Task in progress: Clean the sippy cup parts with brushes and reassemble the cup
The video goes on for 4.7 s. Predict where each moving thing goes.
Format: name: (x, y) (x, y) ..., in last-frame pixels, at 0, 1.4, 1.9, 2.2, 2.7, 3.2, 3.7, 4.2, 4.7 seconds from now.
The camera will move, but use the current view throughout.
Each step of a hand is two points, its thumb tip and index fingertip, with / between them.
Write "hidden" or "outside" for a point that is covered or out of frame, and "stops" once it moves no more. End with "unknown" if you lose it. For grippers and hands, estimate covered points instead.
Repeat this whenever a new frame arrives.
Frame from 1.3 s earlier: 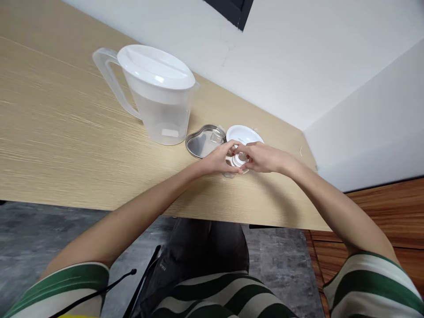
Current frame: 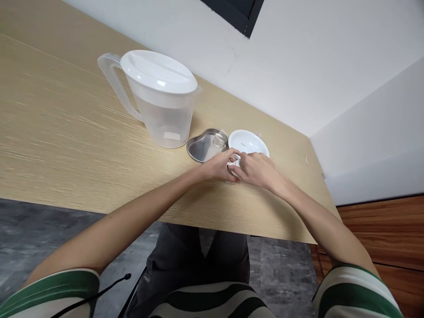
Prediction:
white screw collar ring: (237, 162) (243, 162) (239, 154) (240, 164) (238, 167) stops
clear dome cap: (219, 141) (219, 141) (219, 141) (219, 141) (219, 141) (257, 132) (244, 158) stops
clear silicone spout with straw: hidden (247, 154) (242, 146) (243, 160) (241, 164) (240, 161) hidden hidden hidden
thin wire straw brush: (250, 147) (253, 149) (256, 150) (257, 150) (259, 150) (262, 150) hidden hidden hidden
left hand: (238, 180)/(241, 158) (245, 179)/(239, 152) (247, 170)/(237, 152) (246, 177)/(239, 159) (242, 181)/(238, 163) (240, 180)/(237, 159) (239, 181)/(239, 155) (238, 176)/(236, 163) (240, 174)/(240, 160)
right hand: (233, 166)/(240, 161) (259, 151)/(255, 153) (267, 141)/(262, 147) (234, 132)/(234, 126) (217, 139)/(222, 136) (248, 139)/(250, 129) (244, 165)/(242, 163) (240, 167)/(240, 164) (241, 167)/(239, 164)

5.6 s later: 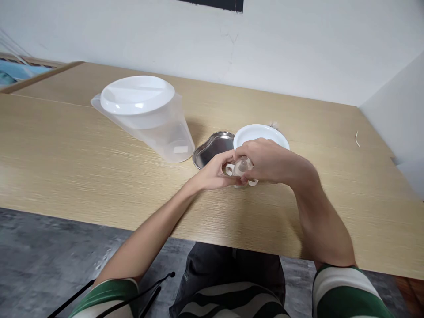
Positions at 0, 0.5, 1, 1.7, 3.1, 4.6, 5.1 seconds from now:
right hand: (246, 174)/(244, 172) (246, 176)/(242, 169) (246, 158)/(243, 150) (256, 145)/(252, 143) (250, 151)/(253, 155) (232, 156)/(256, 170) (235, 182)/(247, 173)

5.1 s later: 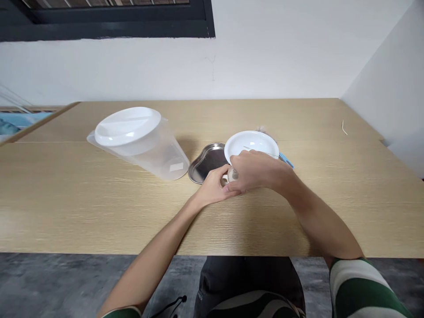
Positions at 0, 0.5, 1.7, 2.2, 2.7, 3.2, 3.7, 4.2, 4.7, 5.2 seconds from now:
clear sippy cup with white handles: (231, 181) (231, 181) (232, 182) (231, 181) (235, 183) (239, 185) stops
clear dome cap: (234, 173) (232, 174) (233, 173) (232, 174) (231, 164) (255, 128) (246, 140) (237, 143) (221, 153) (211, 156)
left hand: (244, 191)/(238, 177) (244, 190)/(238, 186) stops
right hand: (229, 190)/(239, 180) (237, 185)/(239, 181) (240, 184)/(242, 183) (238, 181)/(239, 180) (235, 170)/(233, 163) (250, 136)/(245, 114) (238, 142)/(241, 131) (229, 144)/(232, 135) (221, 155)/(225, 149) (231, 140)/(232, 137)

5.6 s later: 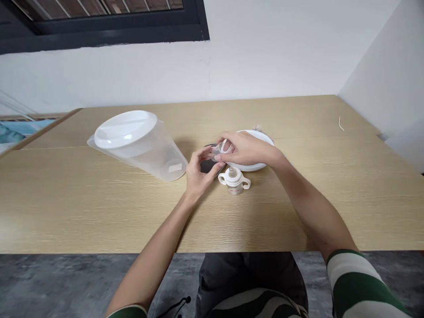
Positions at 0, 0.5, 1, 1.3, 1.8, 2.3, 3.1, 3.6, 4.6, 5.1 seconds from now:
white screw collar ring: (233, 176) (233, 176) hidden hidden hidden hidden (233, 176) (235, 175) (230, 166) (231, 166)
clear dome cap: (216, 154) (241, 152) stops
left hand: (222, 163)/(210, 148) (214, 163)/(216, 154) (237, 185)/(233, 171) (234, 186)/(232, 177) (232, 187)/(235, 177) (233, 189)/(235, 178) (240, 191)/(239, 181) (241, 192)/(239, 183) (233, 175)/(237, 176) (232, 173)/(242, 174)
right hand: (217, 157)/(218, 146) (239, 158)/(244, 153) (223, 180)/(238, 175) (226, 180)/(231, 176) (231, 181)/(234, 179) (231, 184)/(234, 180) (227, 181)/(234, 177) (230, 184)/(236, 173) (224, 168)/(225, 168) (221, 163)/(227, 169)

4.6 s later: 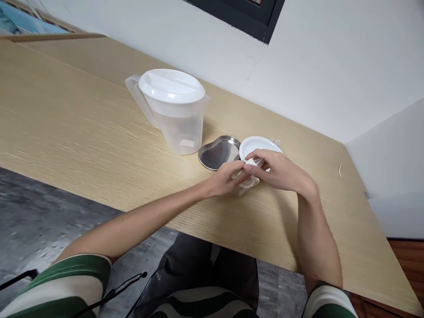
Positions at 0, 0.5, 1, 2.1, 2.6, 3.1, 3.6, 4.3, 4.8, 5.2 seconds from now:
white screw collar ring: (251, 165) (254, 166) (256, 162) (260, 165) stops
clear silicone spout with straw: hidden (251, 170) (252, 169) (254, 163) (252, 164) (254, 166) (253, 163) (290, 144) (267, 150) (271, 157)
left hand: (252, 174)/(249, 177) (253, 173)/(256, 177) (252, 169)/(254, 176) (251, 169)/(253, 175) (252, 171)/(254, 177) (251, 170)/(253, 176) (253, 171)/(252, 173) (247, 167)/(251, 164) (242, 158)/(246, 157) (241, 155)/(244, 155)
right hand: (248, 165)/(246, 165) (253, 160)/(248, 167) (254, 145)/(255, 171) (262, 156)/(263, 157) (254, 166)/(249, 162) (261, 163)/(262, 152) (260, 159)/(257, 156) (289, 142)/(288, 135) (259, 155)/(262, 147) (265, 164)/(272, 158)

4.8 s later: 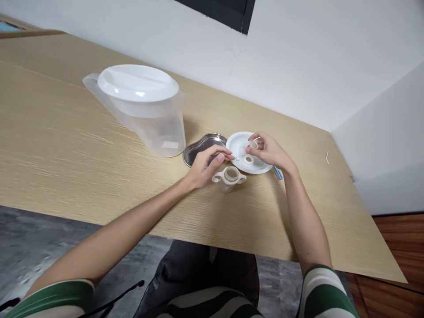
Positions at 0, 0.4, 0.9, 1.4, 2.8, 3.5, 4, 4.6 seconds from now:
clear dome cap: (242, 151) (242, 151) (242, 151) (242, 151) (242, 151) (235, 142) (228, 139) (226, 139)
clear silicone spout with straw: (253, 146) (258, 152) (262, 161) stops
bottle brush with blue handle: (278, 170) (278, 170) (278, 170) (278, 170) (295, 153) (312, 137) (280, 146) (266, 150)
left hand: (225, 156)/(231, 155) (224, 154)/(229, 153) (226, 155)/(230, 153) (225, 153)/(228, 153) (241, 145)/(240, 138) (242, 149)/(236, 135) (232, 146)/(223, 137) (226, 134)/(227, 143)
right hand: (246, 151)/(248, 143) (252, 160)/(259, 153) (261, 171)/(266, 162) (269, 150)/(273, 159) (285, 165)/(286, 163) (293, 157)/(286, 158) (274, 163)/(271, 157) (269, 165)/(264, 158)

